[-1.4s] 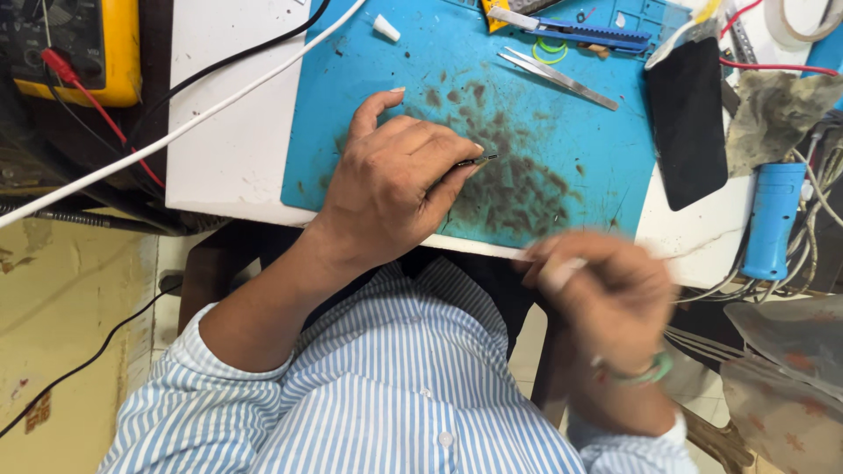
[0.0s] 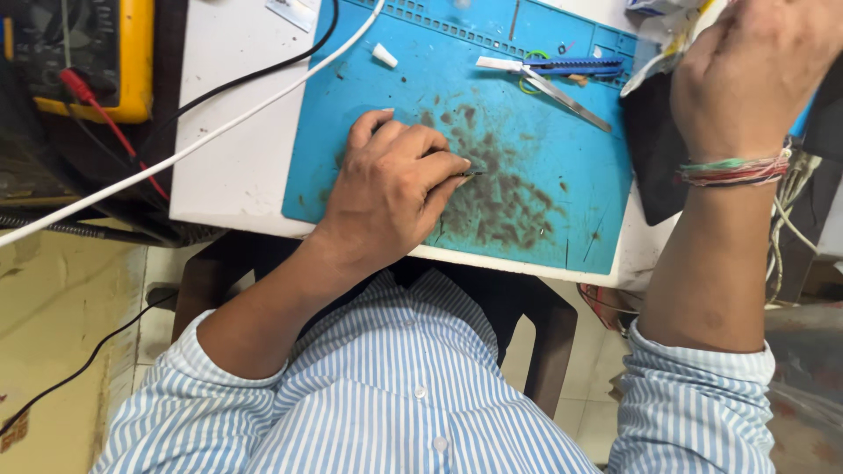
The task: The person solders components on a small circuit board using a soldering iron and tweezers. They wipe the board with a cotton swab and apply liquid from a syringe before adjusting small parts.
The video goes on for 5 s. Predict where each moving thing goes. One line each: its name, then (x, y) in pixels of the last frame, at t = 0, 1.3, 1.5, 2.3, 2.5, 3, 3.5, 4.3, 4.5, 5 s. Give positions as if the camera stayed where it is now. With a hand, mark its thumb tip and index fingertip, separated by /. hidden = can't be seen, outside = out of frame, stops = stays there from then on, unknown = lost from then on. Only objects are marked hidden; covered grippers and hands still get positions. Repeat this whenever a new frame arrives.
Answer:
small circuit board: hidden (670, 91) (670, 91) (670, 91) (670, 91) (670, 91) (670, 91) (628, 112) (634, 150) (484, 191)
black phone screen panel: (659, 145) outside outside outside outside hidden hidden hidden hidden hidden
black packet with gold lettering: hidden hidden (758, 73) (737, 39) (737, 39) (751, 12) (744, 33) stops
clear plastic sleeve: hidden hidden hidden hidden hidden (633, 14) (633, 14) (633, 14) (633, 14) (612, 61)
stained grey rag: (734, 148) (734, 148) (734, 148) (701, 163) (696, 165) (685, 170) (689, 166) (683, 154) (680, 148) (680, 148)
thin small dark component: (472, 174) (472, 179) (472, 180) (470, 179) (472, 180) (467, 180) (470, 178) (467, 180) (452, 160) (460, 166)
left hand: (460, 181)/(461, 169) (460, 188)/(464, 172) (462, 190)/(465, 173) (458, 188)/(462, 173) (460, 189)/(462, 173) (460, 188)/(460, 177) (460, 190)/(460, 178) (455, 188)/(457, 173) (447, 171)/(447, 153) (449, 176)/(455, 158)
right hand: (735, 47)/(731, 28) (726, 134)/(760, 115) (584, 169)/(605, 151) (695, 110)/(692, 94) (702, 101)/(704, 77) (734, 90)/(736, 73) (733, 88)/(732, 61) (615, 125)/(653, 103) (603, 135)/(623, 132) (641, 131)/(618, 100)

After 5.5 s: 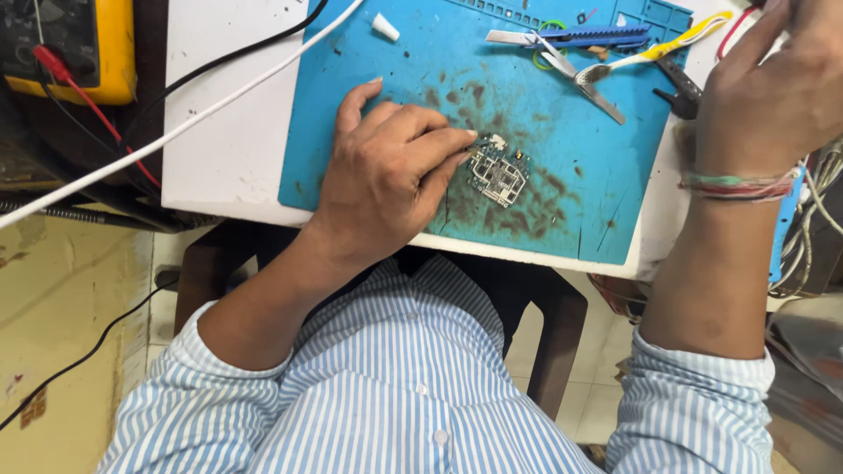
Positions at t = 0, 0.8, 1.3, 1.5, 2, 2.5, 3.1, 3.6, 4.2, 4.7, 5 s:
yellow and white toothbrush: (672, 45) (513, 145) (510, 150) (516, 148) (523, 149) (521, 151) (514, 154) (518, 149) (503, 155) (505, 153) (544, 103)
clear plastic sleeve: (660, 14) outside stops
left hand: (461, 161)/(467, 143) (459, 164)/(463, 157) (455, 169)/(461, 163) (456, 173)/(459, 167) (451, 173)/(458, 167) (457, 172)/(461, 170) (458, 173)/(465, 166) (457, 172)/(464, 163) (459, 173)/(466, 163) (459, 172)/(465, 162) (459, 162)/(460, 147)
right hand: (719, 74)/(719, 34) (513, 148)/(511, 134) (520, 156)/(515, 148) (517, 159)/(513, 147) (521, 163)/(510, 149) (533, 164)/(510, 149) (528, 164)/(512, 152) (523, 158)/(515, 149) (526, 159)/(513, 150) (524, 151)/(521, 140) (553, 120)/(561, 105)

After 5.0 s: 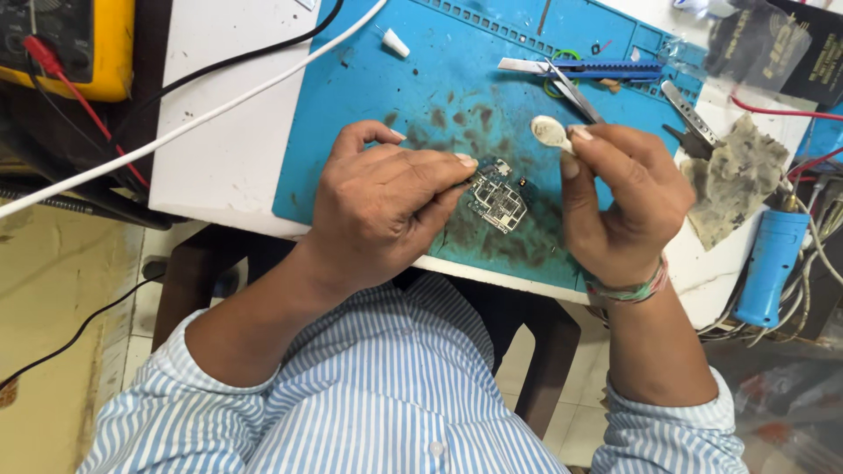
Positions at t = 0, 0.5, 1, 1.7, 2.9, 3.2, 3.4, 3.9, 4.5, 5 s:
yellow and white toothbrush: (569, 149) (532, 189) (515, 182) (510, 188) (513, 187) (510, 193) (522, 189) (512, 186) (514, 188) (537, 186)
left hand: (466, 185)/(469, 170) (480, 188)/(473, 169) (482, 191)/(471, 180) (481, 191)/(471, 183) stops
right hand: (570, 149)/(581, 136) (530, 195)/(532, 176) (522, 193)/(516, 181) (516, 193)/(513, 185) (515, 195)/(511, 189) (521, 195)/(517, 190) (523, 194)/(521, 191) (525, 188)/(524, 188) (522, 195)/(523, 192) (529, 192)/(528, 191)

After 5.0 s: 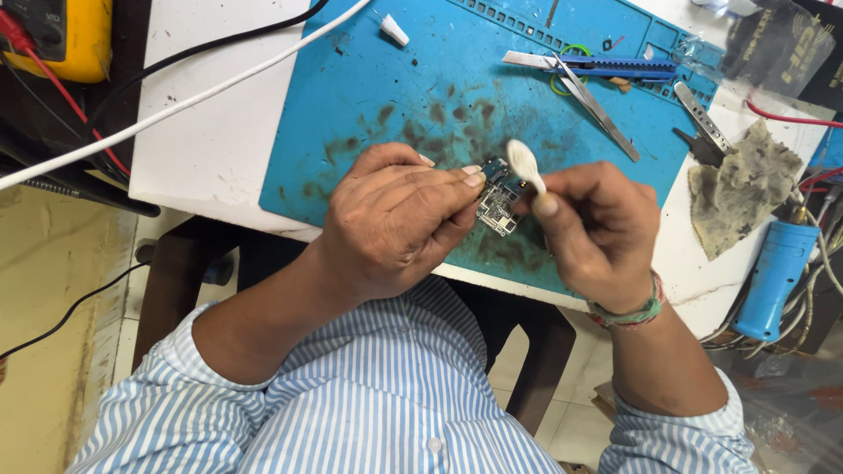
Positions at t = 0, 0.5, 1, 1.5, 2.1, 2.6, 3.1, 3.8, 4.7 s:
yellow and white toothbrush: (541, 190) (521, 190) (527, 194) (588, 160) (530, 201) (524, 198) (512, 194) (509, 191) (639, 56)
metal tweezers: (598, 112) (598, 112) (598, 112) (598, 112) (598, 112) (598, 112) (598, 112) (598, 112) (590, 91)
left hand: (480, 203)/(473, 186) (481, 204)/(475, 187) (481, 208)/(476, 191) (483, 215)/(481, 194) (482, 207)/(474, 188) (482, 203)/(475, 185) (481, 198)/(472, 186) (473, 197)/(470, 180) (443, 155)/(492, 86)
right hand: (533, 196)/(532, 195) (533, 194)/(534, 194) (534, 190)/(539, 186) (584, 166)/(593, 157) (523, 207)/(545, 188) (516, 202)/(535, 185) (514, 198)/(530, 185) (519, 203)/(529, 189) (600, 101)/(609, 96)

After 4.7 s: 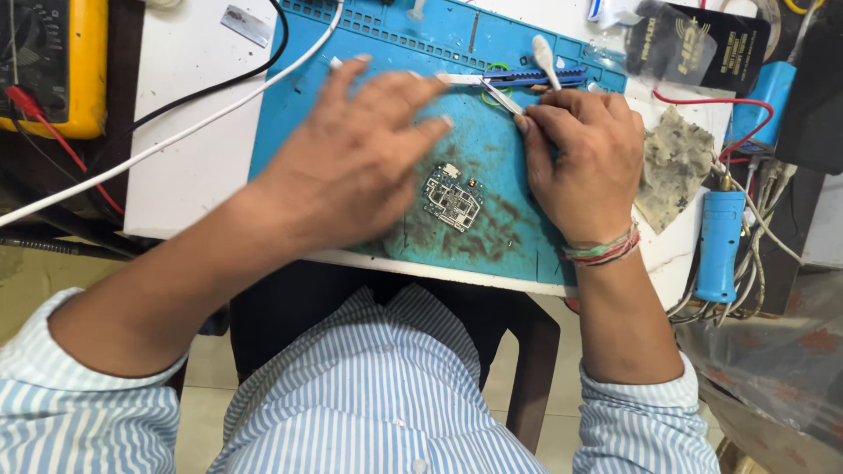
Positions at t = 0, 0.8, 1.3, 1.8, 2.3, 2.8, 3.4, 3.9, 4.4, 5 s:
small circuit board: (452, 196) (452, 196) (452, 196) (458, 170) (450, 140) stops
yellow and white toothbrush: (555, 82) (585, 97) stops
metal tweezers: (518, 112) (544, 122) (565, 157) (660, 124) (555, 149) (527, 181) stops
left hand: (404, 177)/(436, 116) (482, 141)/(489, 82) (472, 138)/(468, 121) (454, 217)/(451, 138) (433, 199)/(453, 115) (425, 196)/(439, 123) stops
right hand: (528, 119)/(535, 114) (553, 139)/(562, 137) (611, 140)/(567, 137) (658, 86)/(649, 65) (519, 145)/(526, 129) (483, 180)/(489, 172) stops

